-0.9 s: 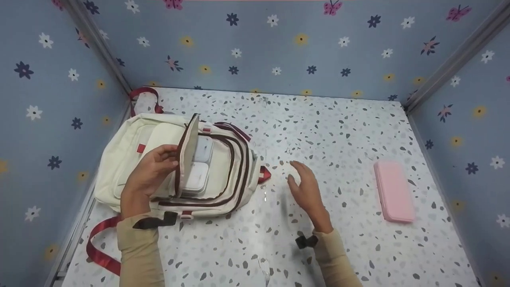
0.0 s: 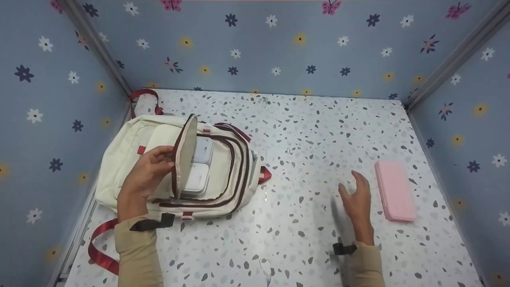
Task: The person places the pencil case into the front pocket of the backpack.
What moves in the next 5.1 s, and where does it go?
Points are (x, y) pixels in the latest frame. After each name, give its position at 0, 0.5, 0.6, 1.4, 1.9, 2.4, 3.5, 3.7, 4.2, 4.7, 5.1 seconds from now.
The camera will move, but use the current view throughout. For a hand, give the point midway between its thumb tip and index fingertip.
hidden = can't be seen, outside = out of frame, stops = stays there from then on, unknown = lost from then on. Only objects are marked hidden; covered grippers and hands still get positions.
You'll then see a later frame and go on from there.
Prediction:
pink pencil case: (395, 191) (395, 191) (395, 191) (394, 189) (391, 185) (372, 169) (292, 159) (275, 162) (243, 166) (225, 166) (215, 163)
right hand: (340, 174) (379, 188) (385, 193) (393, 200) (390, 196) (372, 181) (301, 168) (287, 170) (258, 172) (241, 170) (231, 166)

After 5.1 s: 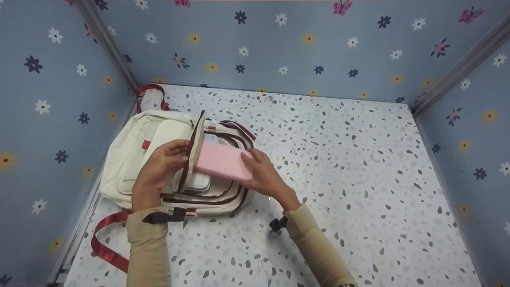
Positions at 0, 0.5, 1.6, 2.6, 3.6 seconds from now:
pink pencil case: (221, 161) (205, 156) (207, 155) stops
right hand: (236, 164) (216, 156) (224, 160) (219, 160) (212, 157)

